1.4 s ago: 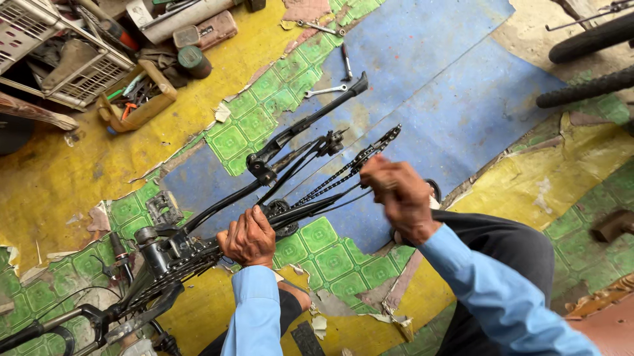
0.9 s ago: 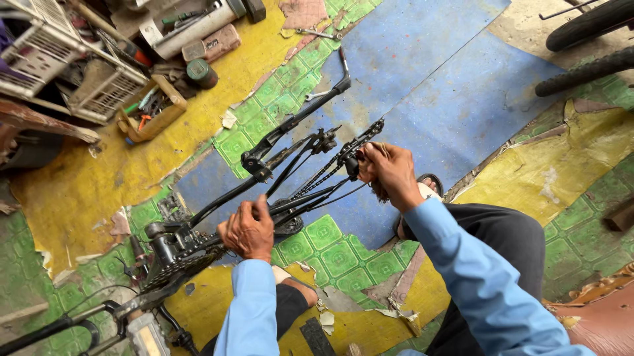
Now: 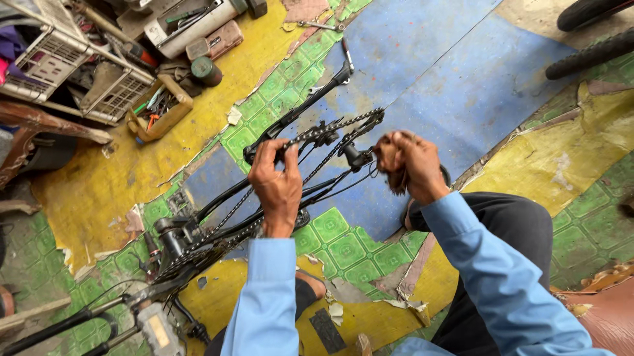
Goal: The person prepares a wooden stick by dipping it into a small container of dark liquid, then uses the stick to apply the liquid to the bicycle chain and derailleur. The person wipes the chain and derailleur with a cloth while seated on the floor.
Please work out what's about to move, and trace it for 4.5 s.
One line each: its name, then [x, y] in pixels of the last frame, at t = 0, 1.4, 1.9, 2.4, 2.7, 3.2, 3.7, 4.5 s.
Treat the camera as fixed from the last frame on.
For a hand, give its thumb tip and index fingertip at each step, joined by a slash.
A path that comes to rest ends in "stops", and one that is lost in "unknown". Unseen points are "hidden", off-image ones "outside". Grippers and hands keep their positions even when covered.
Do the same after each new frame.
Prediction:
brown cloth rag: [391, 162] [382, 122] [384, 125] [419, 128] [384, 127] [414, 139] [347, 151] [389, 145]
bicycle chain: [292, 143] [288, 161] [298, 163] [307, 169] [303, 172] [307, 165] [304, 163] [303, 161]
left hand: [294, 146]/[290, 145] [282, 164]/[280, 166] [286, 171]/[282, 170] [300, 173]/[293, 172] [298, 171]/[289, 171] [299, 169]/[291, 171] [295, 167]/[289, 172] [291, 168]/[284, 171]
right hand: [392, 131]/[385, 139] [380, 130]/[374, 109] [383, 127]/[378, 112] [432, 99]/[411, 106] [389, 116]/[382, 105] [421, 122]/[420, 116] [362, 162]/[357, 147] [390, 145]/[387, 144]

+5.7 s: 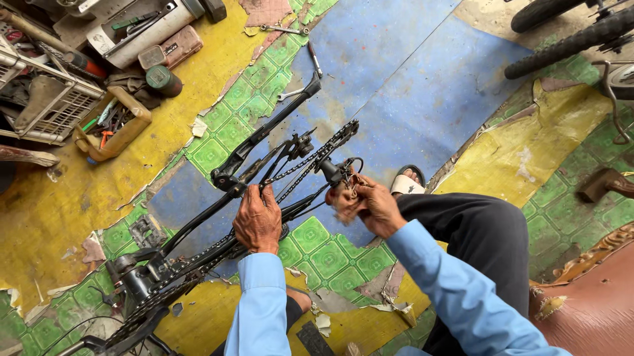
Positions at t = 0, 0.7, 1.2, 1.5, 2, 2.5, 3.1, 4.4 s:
brown cloth rag: [345, 200] [298, 229] [304, 221] [293, 209] [286, 214] [287, 213] [228, 249] [319, 222]
bicycle chain: [280, 176] [280, 177] [280, 176] [278, 177] [275, 177] [253, 225] stops
left hand: [268, 185]/[261, 192] [269, 184]/[261, 191] [270, 183]/[262, 191] [270, 184]/[261, 191] [269, 183]/[261, 190] [238, 241]/[227, 233] [225, 245]/[220, 229] [229, 244]/[225, 228]
right hand: [358, 183]/[348, 175] [311, 225]/[308, 206] [313, 215]/[306, 203] [314, 218]/[304, 192] [293, 228]/[277, 204] [300, 215]/[289, 198] [232, 251]/[221, 241] [319, 196]/[318, 186]

